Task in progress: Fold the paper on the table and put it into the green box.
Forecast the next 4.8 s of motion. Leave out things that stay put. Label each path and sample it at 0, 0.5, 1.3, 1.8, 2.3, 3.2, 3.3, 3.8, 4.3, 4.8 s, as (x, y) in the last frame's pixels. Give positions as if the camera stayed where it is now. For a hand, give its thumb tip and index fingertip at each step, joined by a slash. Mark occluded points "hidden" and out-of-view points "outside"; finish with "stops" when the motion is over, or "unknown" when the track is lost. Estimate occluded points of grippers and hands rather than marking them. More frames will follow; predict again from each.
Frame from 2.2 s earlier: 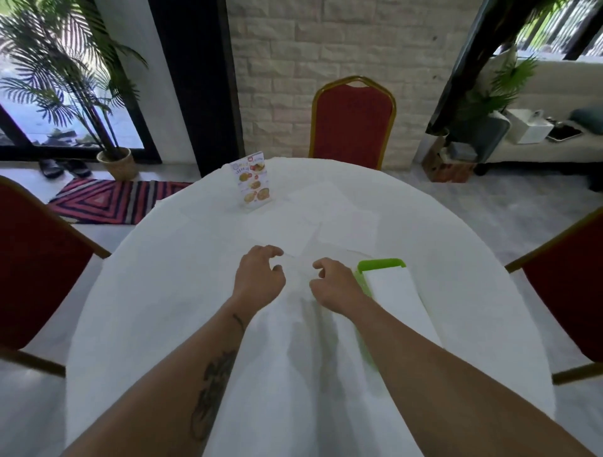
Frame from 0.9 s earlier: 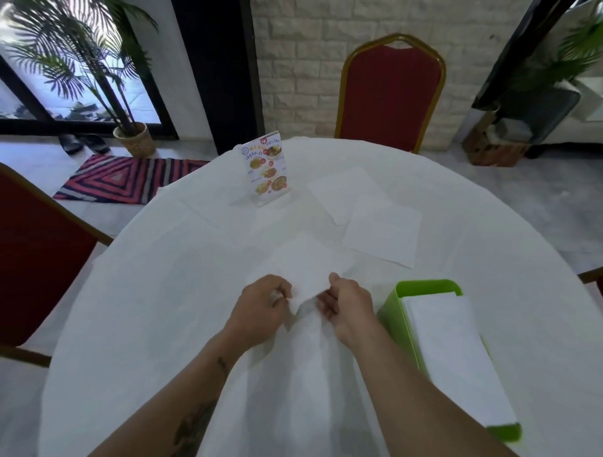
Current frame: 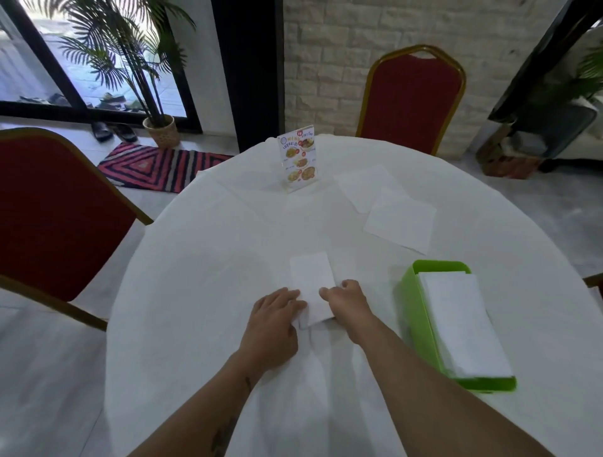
white paper napkin: (313, 286) (343, 284) (433, 310) (427, 315) (421, 327) (421, 327) (421, 327) (421, 327) (421, 327) hidden
white paper napkin: (401, 220) (401, 220) (401, 220) (401, 220) (401, 220) (392, 231) (390, 232) (381, 240) (399, 224) (423, 302)
left hand: (287, 322)/(305, 297) (301, 309)/(320, 285) (439, 329)/(448, 308) (439, 316)/(449, 305) (401, 244)/(403, 233) (376, 252)/(381, 236) (373, 252)/(378, 236) (376, 256)/(377, 234) (388, 237)/(388, 221) (426, 301)/(426, 278)
right hand: (322, 289)/(335, 286) (359, 282)/(349, 281) (485, 326)/(487, 304) (478, 322)/(458, 303) (464, 243)/(459, 232) (427, 227)/(420, 224) (425, 240)/(417, 233) (416, 230)/(418, 229) (437, 206)/(441, 202) (497, 329)/(485, 322)

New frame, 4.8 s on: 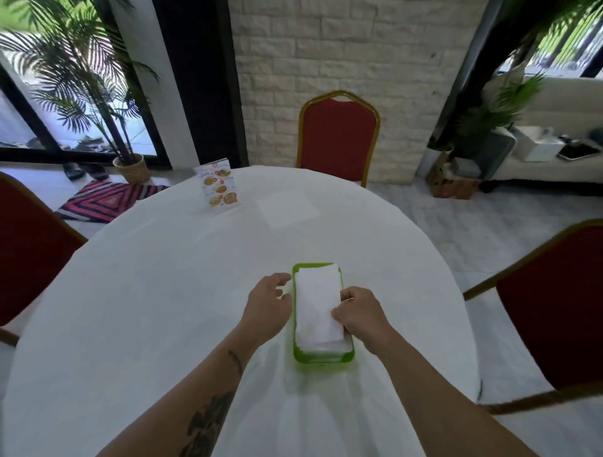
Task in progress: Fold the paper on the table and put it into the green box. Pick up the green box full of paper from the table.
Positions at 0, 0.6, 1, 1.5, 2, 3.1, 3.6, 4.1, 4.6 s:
white paper napkin: (318, 303) (319, 310) (321, 328) (321, 328) (321, 328) (321, 328) (321, 328) hidden hidden
white paper napkin: (287, 207) (287, 207) (287, 207) (287, 207) (282, 209) (288, 218) (315, 266) (319, 306) (316, 307)
left hand: (286, 293)/(291, 275) (301, 312)/(308, 298) (278, 241)/(288, 234) (279, 233)/(276, 218) (278, 237)/(270, 219) (262, 239)/(266, 227) (276, 277)/(280, 260) (294, 319)/(295, 293) (299, 328)/(305, 307)
right hand: (340, 313)/(336, 309) (327, 308)/(326, 295) (325, 231)/(327, 224) (320, 218)/(325, 211) (301, 204)/(298, 201) (297, 212)/(293, 214) (327, 263)/(320, 254) (334, 313)/(334, 302) (318, 327)/(320, 304)

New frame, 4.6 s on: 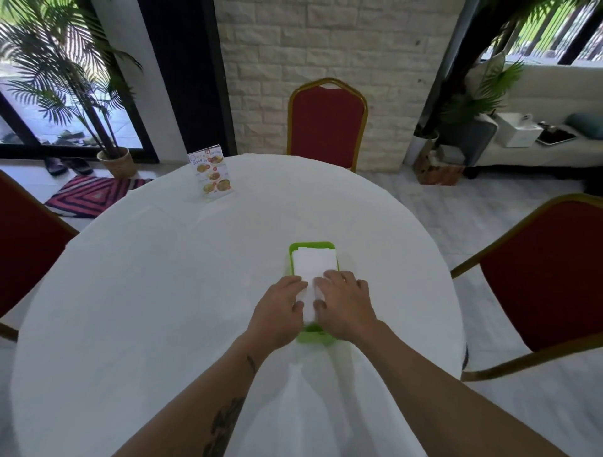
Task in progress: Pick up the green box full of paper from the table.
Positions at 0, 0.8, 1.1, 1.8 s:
white paper napkin: (314, 281) (316, 281) (325, 276) (430, 275)
green plastic box of paper: (316, 291) (319, 290) (323, 286) (403, 286)
left hand: (299, 300)/(303, 282) (303, 286)/(284, 269) (314, 282)/(313, 265) (426, 282)/(420, 267)
right hand: (317, 298)/(317, 279) (340, 283)/(345, 279) (340, 284)/(333, 274) (446, 277)/(434, 274)

